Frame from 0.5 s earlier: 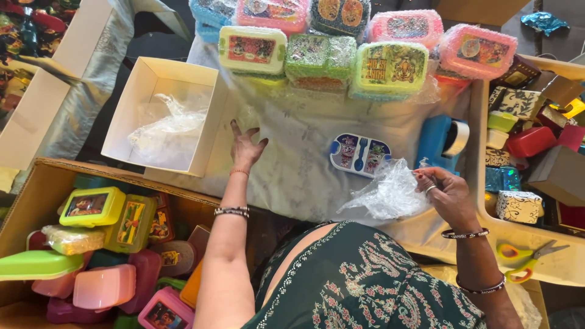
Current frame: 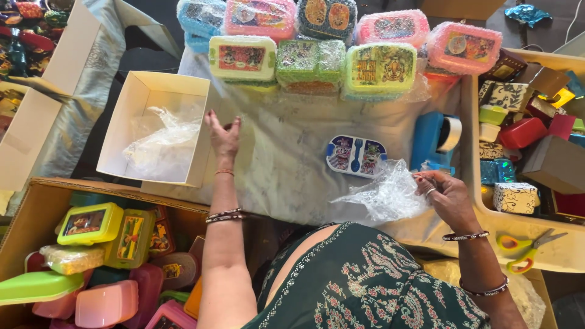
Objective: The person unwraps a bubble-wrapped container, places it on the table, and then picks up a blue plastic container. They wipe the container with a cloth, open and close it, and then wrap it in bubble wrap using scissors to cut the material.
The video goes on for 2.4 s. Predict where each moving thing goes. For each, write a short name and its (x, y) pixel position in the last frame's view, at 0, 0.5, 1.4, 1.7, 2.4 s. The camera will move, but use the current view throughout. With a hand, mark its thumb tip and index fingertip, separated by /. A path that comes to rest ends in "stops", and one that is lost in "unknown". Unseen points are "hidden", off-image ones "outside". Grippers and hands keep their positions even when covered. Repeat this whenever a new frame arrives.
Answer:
clear bubble wrap piece: (388, 196) (382, 194) (381, 193) (389, 181) (370, 151)
left hand: (243, 118)/(217, 110) (259, 132)/(243, 124) (231, 122)/(217, 116) (375, 212)/(379, 166) (361, 155)/(375, 156)
right hand: (420, 181)/(414, 179) (413, 184)/(407, 180) (410, 178)/(402, 175) (416, 163)/(405, 161) (386, 189)/(393, 169)

